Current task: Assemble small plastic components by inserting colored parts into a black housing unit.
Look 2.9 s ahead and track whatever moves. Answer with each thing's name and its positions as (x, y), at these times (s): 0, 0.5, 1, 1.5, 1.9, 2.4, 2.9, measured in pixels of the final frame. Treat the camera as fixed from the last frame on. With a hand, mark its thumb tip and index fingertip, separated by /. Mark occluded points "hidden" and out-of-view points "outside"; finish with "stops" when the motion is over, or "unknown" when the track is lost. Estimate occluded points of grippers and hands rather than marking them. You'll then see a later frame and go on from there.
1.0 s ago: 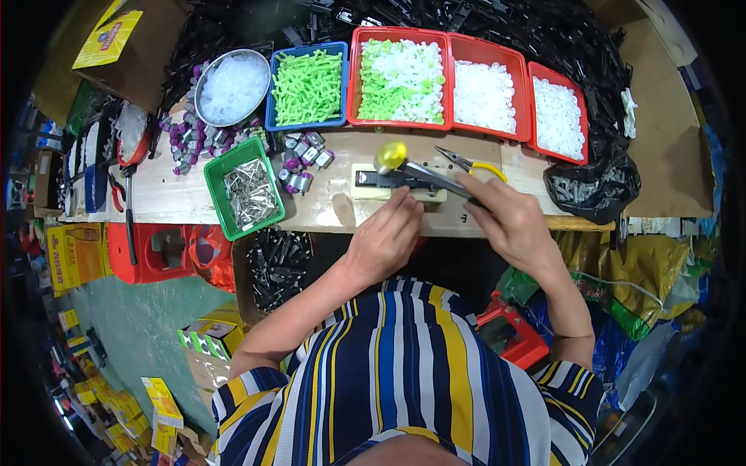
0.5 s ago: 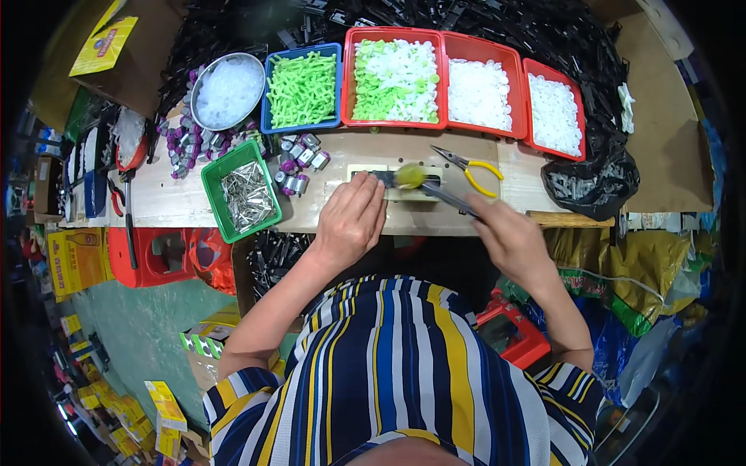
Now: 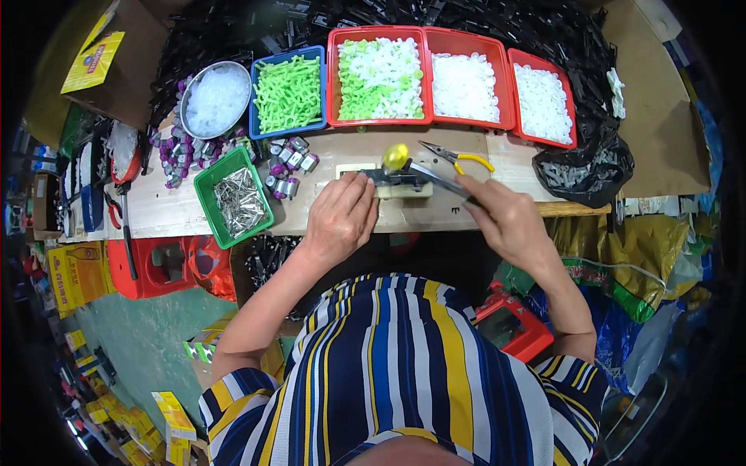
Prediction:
small mallet with yellow head and black handle: (455, 189) (479, 193) (524, 182) (530, 179) stops
black plastic housing unit: (382, 178) (387, 178) (395, 178) (370, 188) (390, 201) (412, 200) (405, 203)
yellow-handled needle-nose pliers: (456, 158) (456, 158) (456, 158) (459, 162) (468, 179) (461, 188) (462, 195)
left hand: (372, 201)/(372, 182) (372, 201)/(374, 183) (389, 187)/(393, 169) (381, 165)/(390, 144) (415, 208)/(410, 174) (436, 206)/(437, 183) (431, 211)/(418, 185)
right hand: (474, 207)/(463, 177) (496, 217)/(492, 189) (529, 190)/(532, 172) (473, 192)/(483, 175) (478, 195)/(478, 184) (463, 217)/(441, 193) (474, 211)/(452, 189)

